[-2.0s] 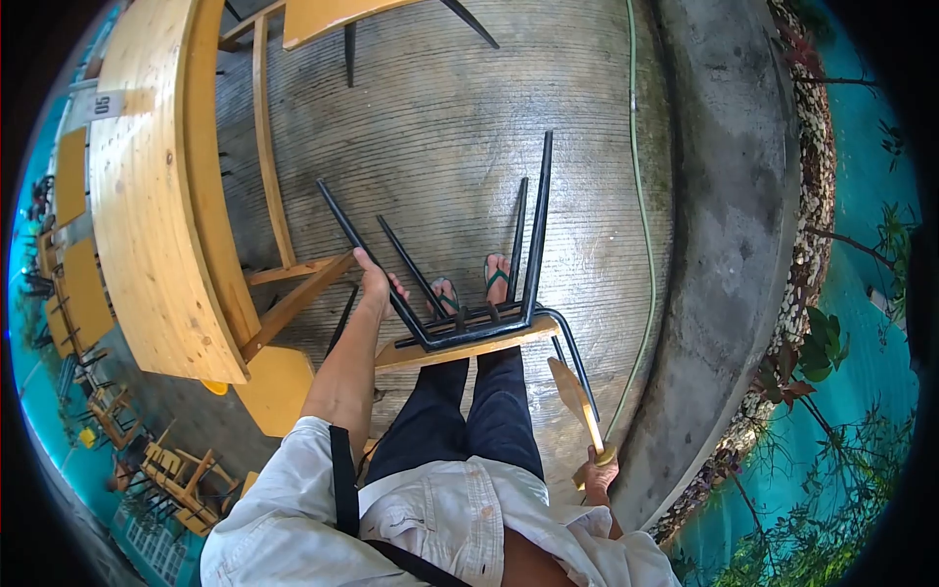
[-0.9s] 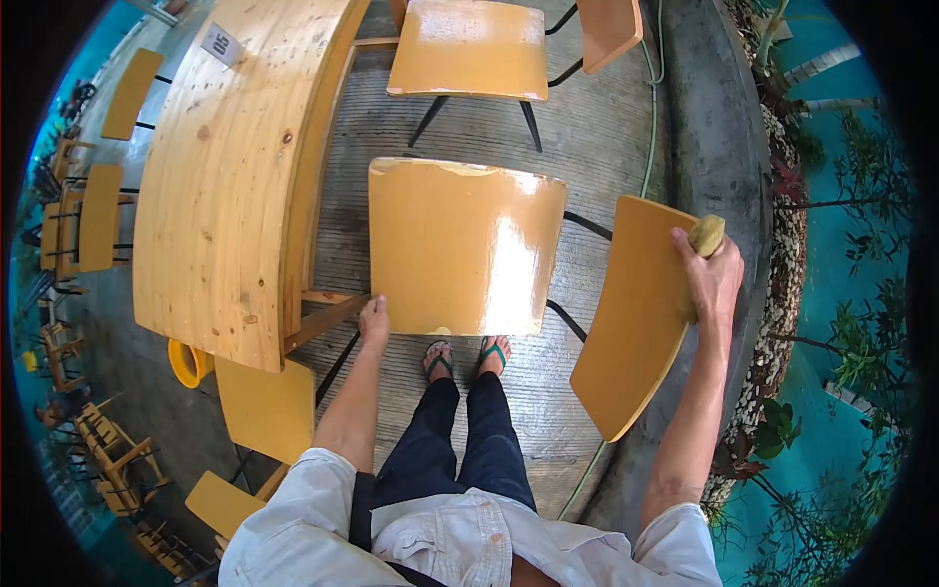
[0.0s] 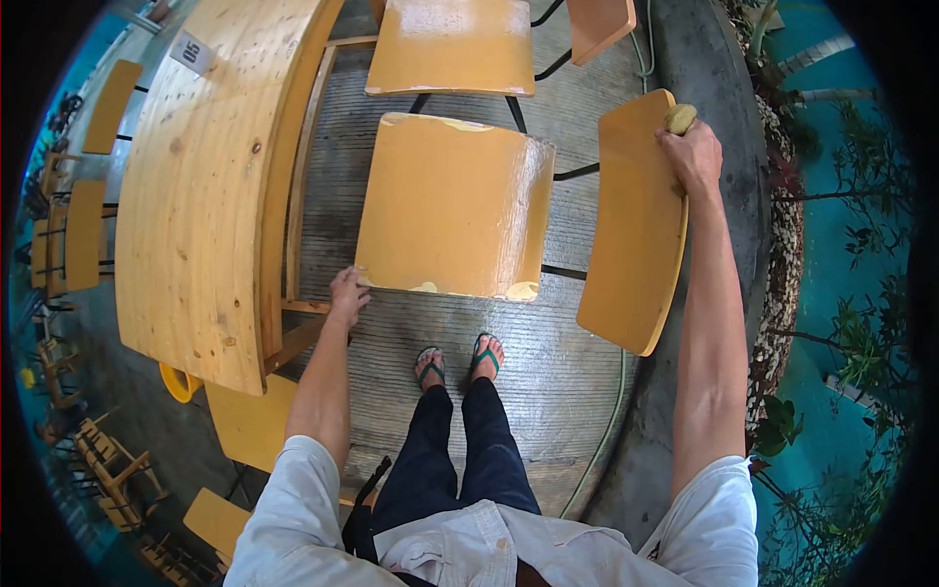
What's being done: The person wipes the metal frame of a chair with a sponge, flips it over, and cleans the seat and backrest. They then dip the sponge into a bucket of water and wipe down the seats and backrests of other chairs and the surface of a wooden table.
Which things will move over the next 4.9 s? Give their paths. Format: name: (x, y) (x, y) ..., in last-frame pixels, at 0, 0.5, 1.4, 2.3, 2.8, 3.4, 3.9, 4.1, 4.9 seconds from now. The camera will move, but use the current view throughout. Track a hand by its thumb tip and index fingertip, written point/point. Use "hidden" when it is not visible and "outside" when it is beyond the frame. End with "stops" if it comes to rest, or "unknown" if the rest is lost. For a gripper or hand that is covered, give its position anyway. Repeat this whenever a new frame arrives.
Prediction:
yellow sponge: (679, 120) (707, 157) hidden (303, 533) (228, 555) (322, 491) (192, 510) (184, 468) (190, 372)
yellow chair with chipped seat: (467, 210) (476, 222) (438, 250) stops
yellow chair with black legs: (252, 423) (252, 423) (252, 423) (252, 423) (252, 423) (253, 415) (231, 377) (233, 372) (257, 298)
left hand: (356, 270)/(356, 268) (378, 302)/(365, 294) (348, 509)/(346, 504) outside/(289, 586) (208, 547)/(201, 542) (222, 543)/(217, 540) (143, 495)/(142, 476) (153, 481)/(146, 457) (297, 555)/(293, 549)
right hand: (663, 134)/(681, 131) (703, 128)/(712, 146) (590, 429)/(594, 422) (301, 546)/(292, 522) (240, 574)/(222, 540) (308, 500)/(315, 471) (199, 531)/(186, 493) (175, 476)/(174, 444) (145, 352)/(164, 322)

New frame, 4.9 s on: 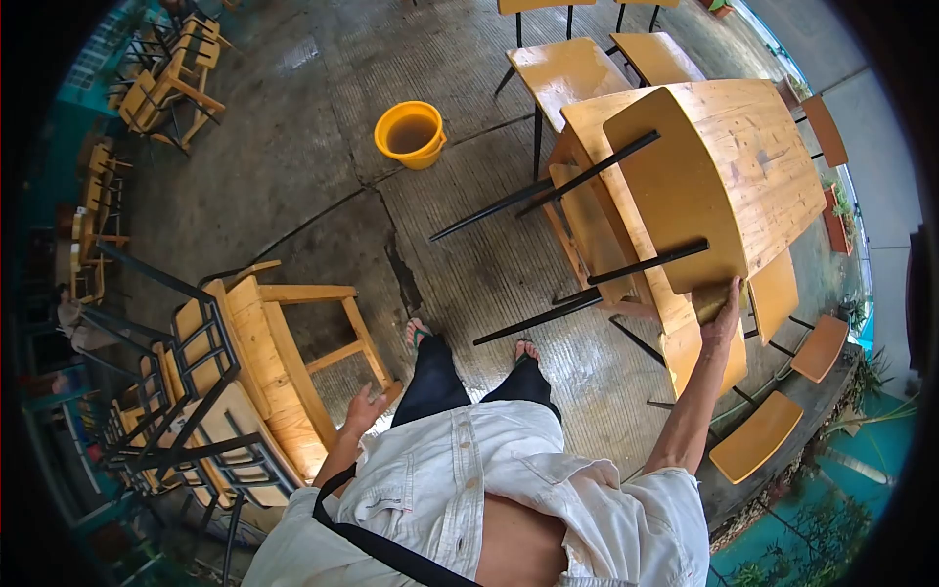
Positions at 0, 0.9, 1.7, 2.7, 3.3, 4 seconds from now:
yellow sponge: (710, 302) (394, 187) (409, 135) (414, 142) (387, 111) (413, 143)
left hand: (384, 395)/(368, 381) (313, 321)/(306, 310) (324, 229)/(320, 228) (347, 166)/(345, 170) (371, 111)/(389, 120) (351, 133)/(365, 153)
right hand: (736, 278)/(727, 270) (401, 169)/(402, 173) (405, 138)/(414, 129) (412, 126)/(419, 133) (374, 101)/(374, 107) (421, 125)/(419, 133)

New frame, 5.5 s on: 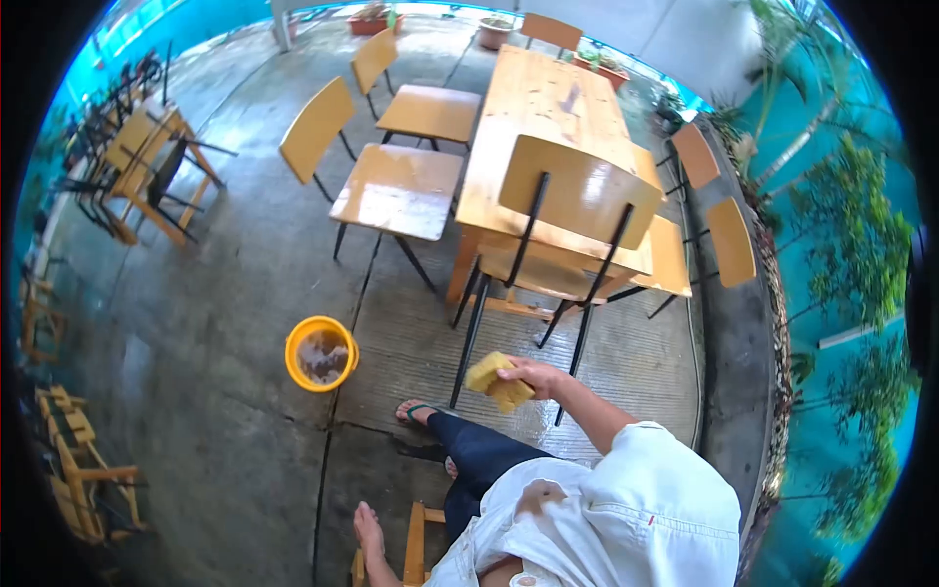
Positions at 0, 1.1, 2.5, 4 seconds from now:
yellow sponge: (497, 379) (692, 468) (734, 195) (727, 237)
left hand: (361, 502)/(365, 502) (576, 432)/(553, 431) (650, 363)/(646, 375) (651, 333)/(637, 343)
right hand: (499, 371)/(484, 367) (704, 456)/(695, 458) (733, 202)/(733, 194) (733, 241)/(726, 240)

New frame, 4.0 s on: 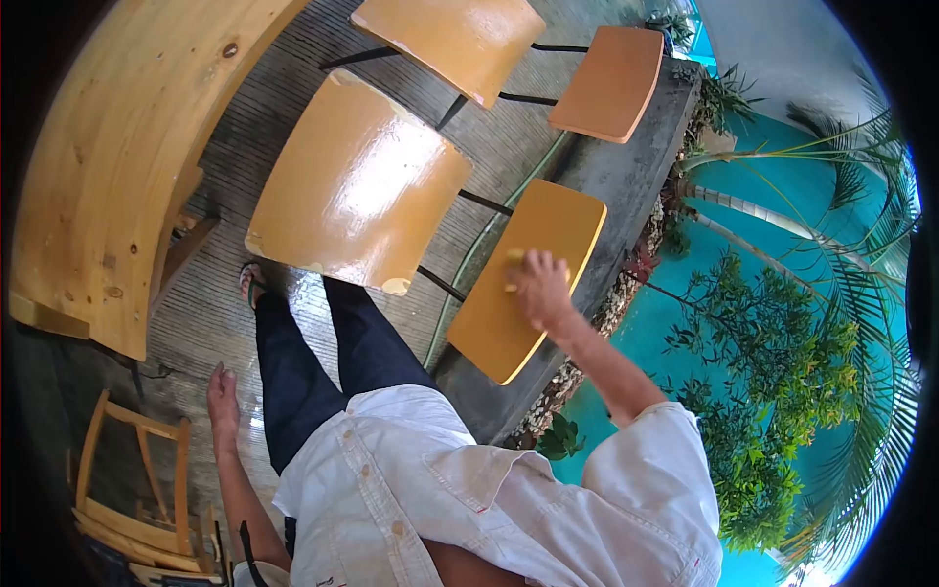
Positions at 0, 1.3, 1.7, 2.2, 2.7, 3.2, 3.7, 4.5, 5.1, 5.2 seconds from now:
yellow sponge: (522, 270) (468, 280) (444, 161) (279, 215) (263, 176) (240, 247) (290, 120) (295, 227) (339, 239) (325, 308)
left hand: (229, 372)/(220, 364) (222, 378)/(211, 367) (224, 369)/(209, 349) (176, 303)/(166, 268) (147, 236)/(116, 206) (154, 229)/(122, 195) (152, 224)/(121, 192) stops
right hand: (528, 288)/(515, 271) (445, 299)/(440, 287) (440, 172)/(457, 163) (305, 220)/(295, 205) (291, 172)/(279, 158) (257, 233)/(244, 226) (290, 114)/(294, 109) (315, 236)/(302, 230) (354, 252)/(346, 246) (347, 294)/(338, 289)

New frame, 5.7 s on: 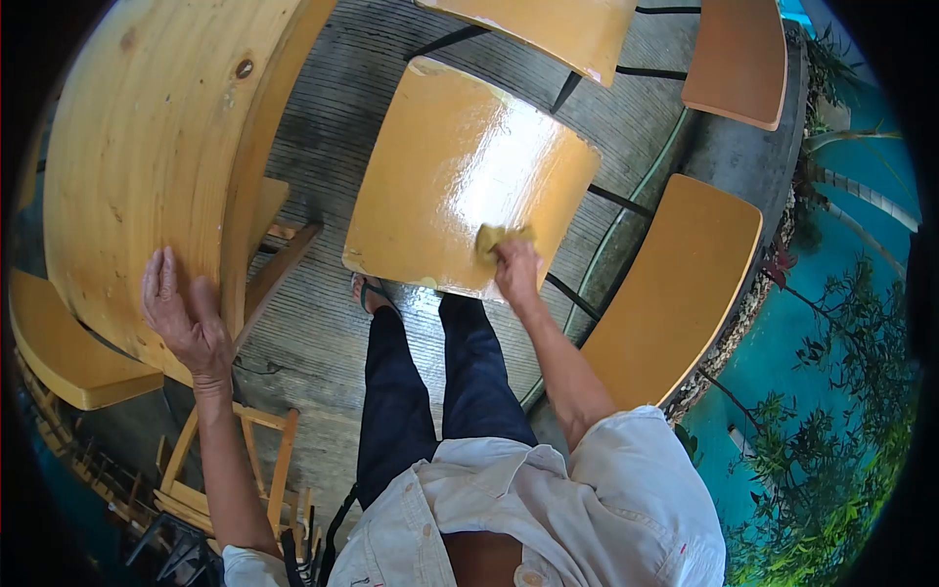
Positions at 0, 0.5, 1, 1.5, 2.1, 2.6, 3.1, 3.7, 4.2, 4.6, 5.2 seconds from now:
yellow sponge: (499, 241) (583, 144) (529, 249) (524, 89) (348, 100) (433, 289) (563, 163) (377, 297) (280, 456) (238, 457) (398, 340)
yellow chair with black legs: (73, 360) (73, 360) (73, 360) (73, 360) (73, 360) (73, 360) (73, 360) (73, 360) (73, 360) (73, 360) (82, 386)
left hand: (196, 278)/(167, 250) (193, 278)/(169, 248) (194, 280)/(165, 250) (194, 278)/(167, 250) (193, 277)/(165, 250) (194, 280)/(167, 253) (195, 279)/(171, 249) (199, 284)/(171, 254) (228, 473)/(216, 404) (234, 477)/(248, 428) unknown
right hand: (507, 259)/(497, 252) (596, 162)/(588, 153) (542, 263)/(539, 253) (522, 99)/(521, 88) (364, 111)/(356, 105) (443, 320)/(438, 318) (581, 180)/(571, 169) (387, 307)/(384, 298) (283, 443)/(254, 435) (278, 498)/(259, 434) (427, 320)/(380, 297)

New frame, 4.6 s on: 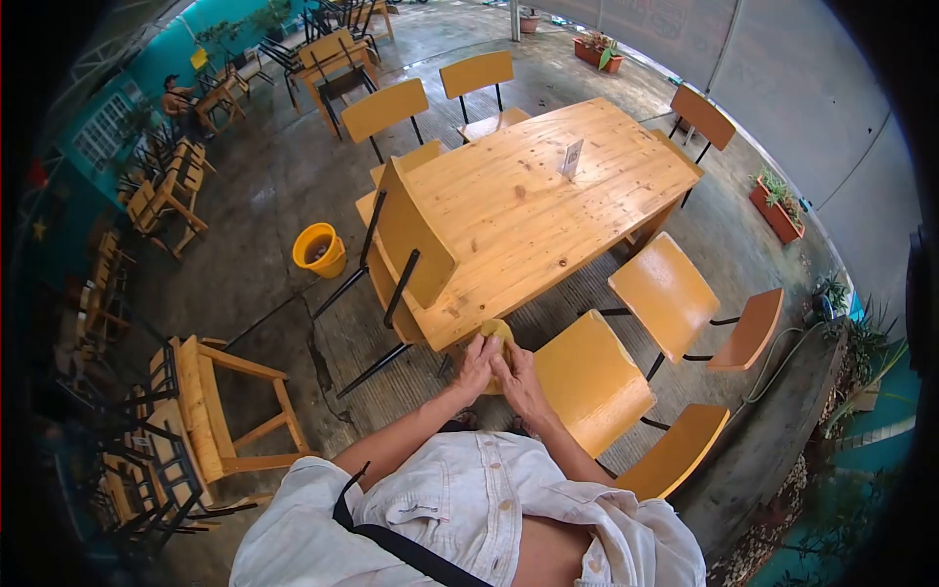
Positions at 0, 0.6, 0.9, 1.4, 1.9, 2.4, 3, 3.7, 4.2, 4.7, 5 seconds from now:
yellow sponge: (496, 338) (572, 354) (578, 354) (586, 249) (375, 348) (410, 263) (558, 229) (497, 183) (475, 183) (440, 148) (439, 179)
yellow chair with black legs: (399, 271) (404, 254) (400, 261) (364, 300) (347, 328) (345, 336) (348, 322) stops
left hand: (492, 338)/(498, 341) (473, 245)/(433, 228) (451, 240)/(406, 235) (334, 295)/(330, 292) (246, 369)/(243, 371) (240, 391)/(228, 394) (266, 378)/(241, 377) (333, 321)/(313, 308) (329, 346)/(312, 330) (303, 439)/(282, 425) (320, 304)/(306, 292)
right hand: (499, 356)/(511, 341) (589, 347)/(574, 342) (594, 348)/(581, 342) (580, 253)/(586, 246) (390, 349)/(389, 339) (420, 274)/(418, 268) (557, 243)/(556, 233) (517, 189)/(513, 182) (485, 189)/(480, 186) (441, 155)/(440, 151) (445, 187)/(443, 184)

